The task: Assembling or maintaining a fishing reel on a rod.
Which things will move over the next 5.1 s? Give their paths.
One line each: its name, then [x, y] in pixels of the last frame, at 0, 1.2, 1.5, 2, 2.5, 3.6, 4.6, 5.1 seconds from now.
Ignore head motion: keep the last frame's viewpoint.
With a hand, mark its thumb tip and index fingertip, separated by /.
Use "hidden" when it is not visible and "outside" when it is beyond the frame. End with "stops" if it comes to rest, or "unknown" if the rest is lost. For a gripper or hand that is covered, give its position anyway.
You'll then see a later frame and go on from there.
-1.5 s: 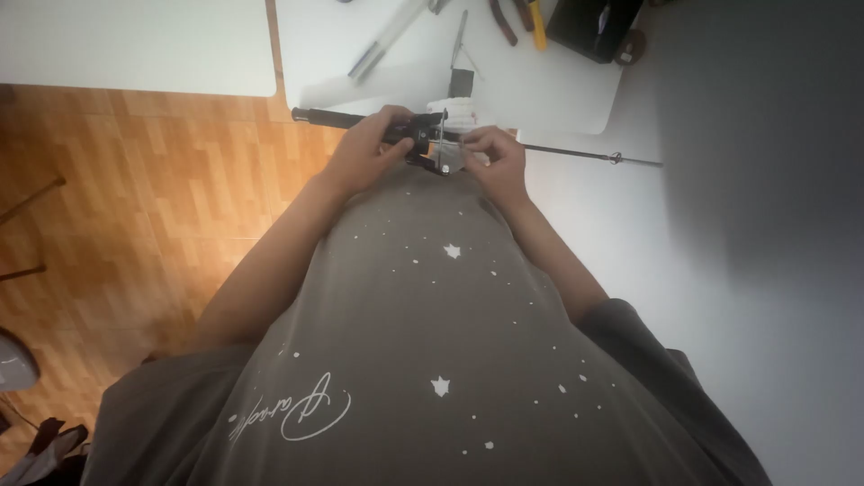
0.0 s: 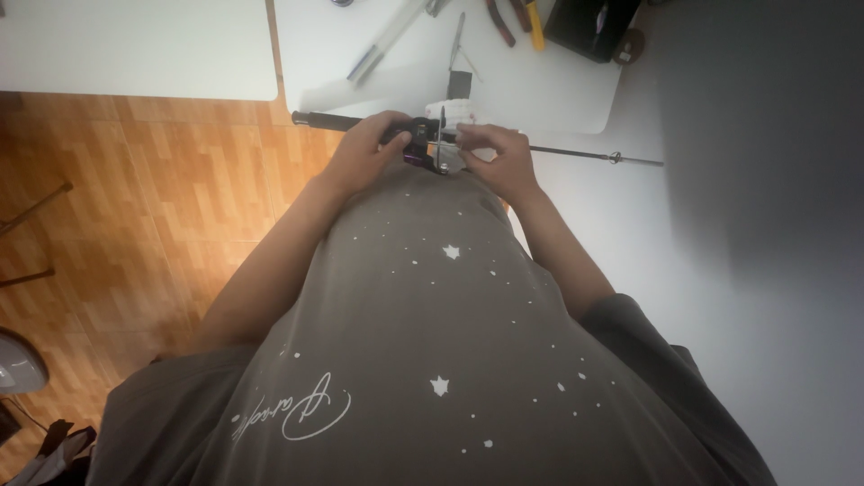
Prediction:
right hand: [462, 153]/[457, 131] [460, 150]/[457, 142] [457, 152]/[456, 140] [440, 149]/[440, 138] [445, 148]/[445, 139] stops

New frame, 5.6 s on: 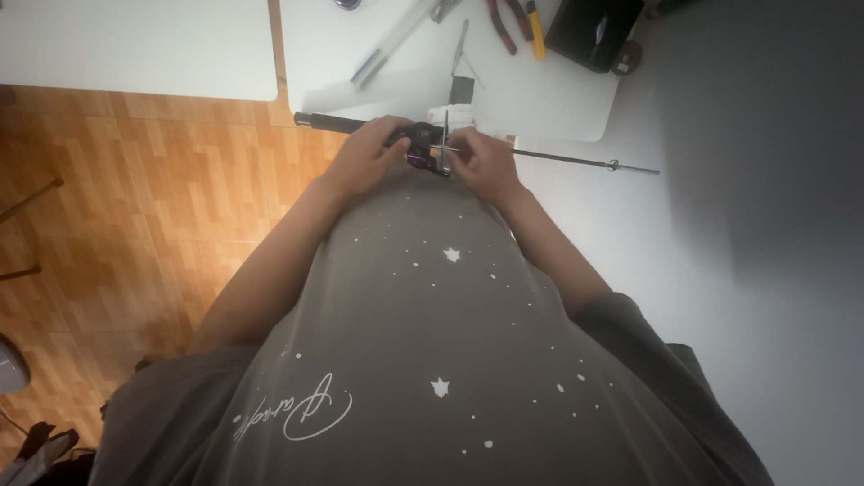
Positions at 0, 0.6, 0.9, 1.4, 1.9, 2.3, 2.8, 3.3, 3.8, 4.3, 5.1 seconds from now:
black fishing rod with spinning reel: [425, 142] [427, 143] [426, 145] [426, 144] [423, 145] [413, 138] [346, 113] stops
purple spool with red line: [347, 3] [347, 3] [347, 3] [347, 3] [347, 3] [347, 3] [347, 3] outside [312, 102] [422, 161] [470, 137]
left hand: [405, 142]/[409, 125] [405, 143]/[410, 127] [404, 145]/[411, 128] [404, 146]/[411, 129] [403, 147]/[408, 127] [378, 111]/[385, 100] [265, 0]/outside outside [353, 75]/[363, 31] [399, 121]/[436, 83] [437, 42]/[470, 53]
right hand: [449, 155]/[452, 143] [450, 155]/[455, 144] [443, 156]/[448, 145] [441, 158]/[445, 143] [441, 155]/[446, 144] [436, 153]/[437, 134] [441, 150]/[445, 131] [460, 140]/[469, 123] [403, 85]/[393, 33] [464, 82]/[458, 83] [483, 130]/[495, 98]

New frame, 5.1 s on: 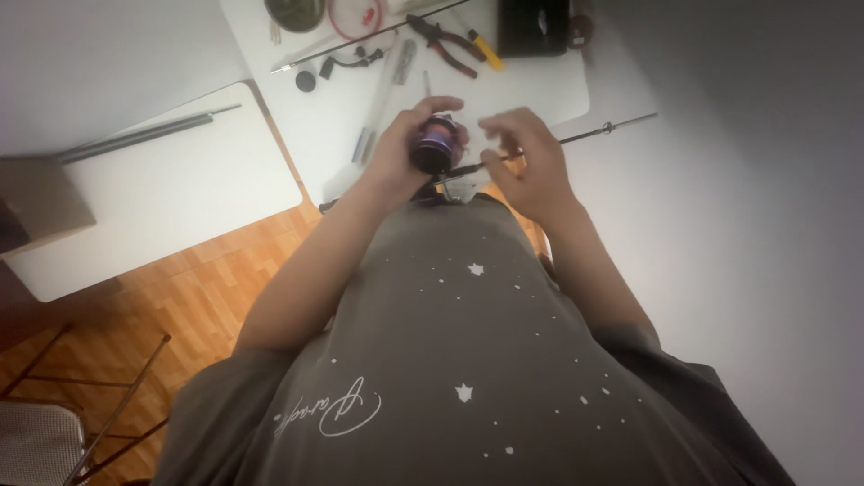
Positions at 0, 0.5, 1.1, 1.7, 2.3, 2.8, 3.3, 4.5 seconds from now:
purple spool with red line: [435, 144] [466, 152] [481, 168] [462, 170] [458, 168] [456, 169] [449, 179] [449, 177]
left hand: [425, 107]/[453, 106] [444, 85]/[480, 89] [406, 185]/[407, 161] [416, 196]/[414, 163] stops
right hand: [485, 156]/[483, 129] [468, 178]/[465, 132] [480, 188]/[482, 160] [465, 192]/[466, 166] [463, 189]/[460, 161] [458, 184]/[457, 163] [451, 174]/[459, 175] [459, 168]/[466, 178]

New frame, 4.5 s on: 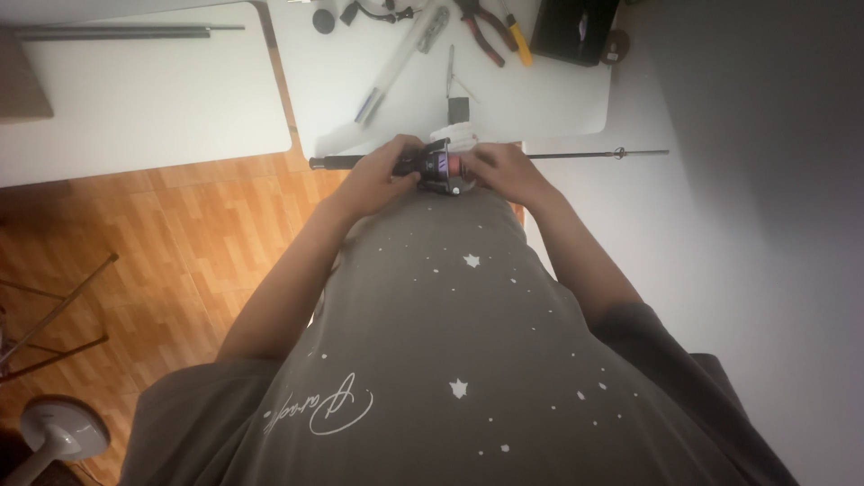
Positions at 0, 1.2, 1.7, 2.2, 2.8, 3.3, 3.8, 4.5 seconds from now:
black fishing rod with spinning reel: [425, 163] [423, 165] [419, 159] [415, 164] [410, 163] [413, 150] stops
purple spool with red line: [450, 166] [447, 166] [446, 163] [435, 166] [427, 164] [438, 153] [438, 153] hidden
round black drag knob: [324, 22] [324, 22] [324, 22] [324, 22] [324, 22] [324, 22] [308, 12] [462, 167]
left hand: [416, 178]/[420, 145] [413, 169]/[414, 144] [424, 167]/[416, 136] [413, 151]/[409, 144] [402, 144]/[400, 139] [316, 36]/[291, 3] [322, 28]/[314, 17] [462, 174]/[456, 162]
right hand: [464, 160]/[467, 170] [466, 182]/[459, 166] [449, 184]/[439, 171] [452, 181]/[450, 158] [464, 147]/[458, 175] [517, 156]/[494, 173] [502, 169]/[491, 175] [456, 190]/[457, 150]

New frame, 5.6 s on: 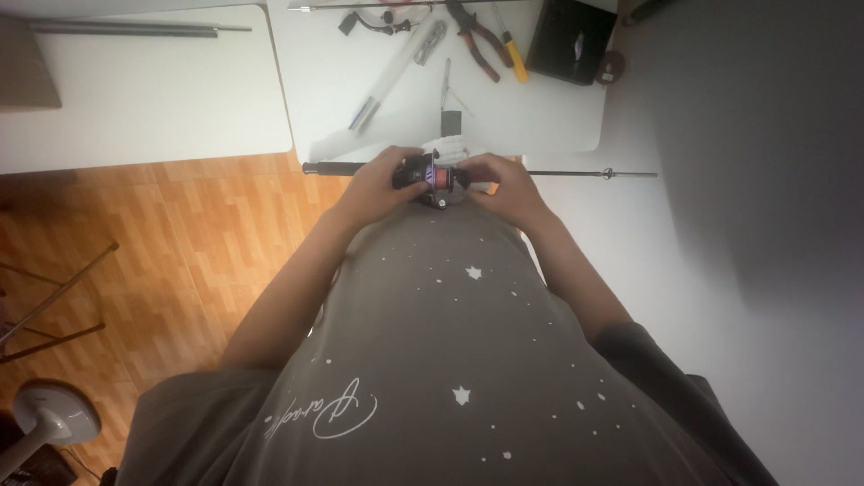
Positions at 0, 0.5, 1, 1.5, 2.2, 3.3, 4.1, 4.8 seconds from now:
right hand: [469, 195]/[463, 172] [466, 194]/[462, 170] [464, 195]/[461, 172] [465, 193]/[463, 169] [462, 192]/[469, 163] [465, 191]/[468, 171] [474, 173]/[461, 166] [465, 175]/[463, 174]

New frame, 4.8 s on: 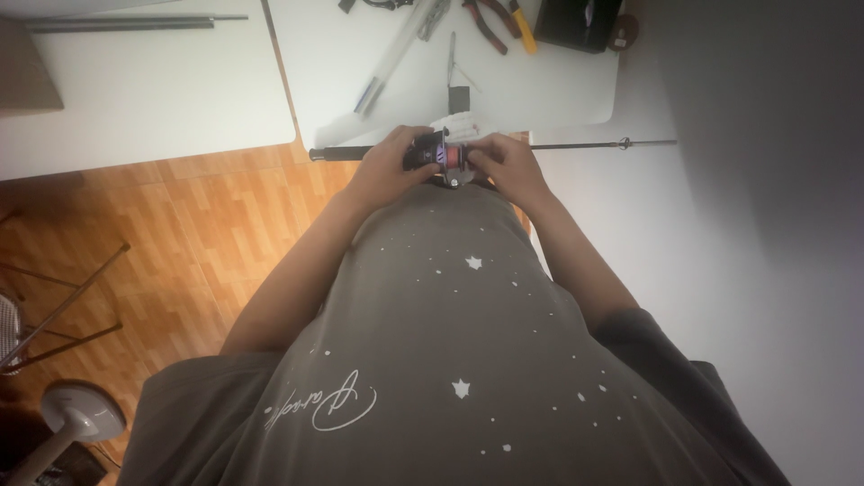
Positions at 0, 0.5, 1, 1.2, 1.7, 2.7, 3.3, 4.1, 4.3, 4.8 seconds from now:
right hand: [472, 155]/[469, 153] [476, 144]/[476, 162] [475, 163]/[473, 155] [474, 156]/[479, 164] [476, 173]/[475, 151] [474, 170]/[476, 156] [475, 154]/[473, 148] [468, 148]/[473, 171] [472, 153]/[475, 150] [472, 157]/[475, 163]

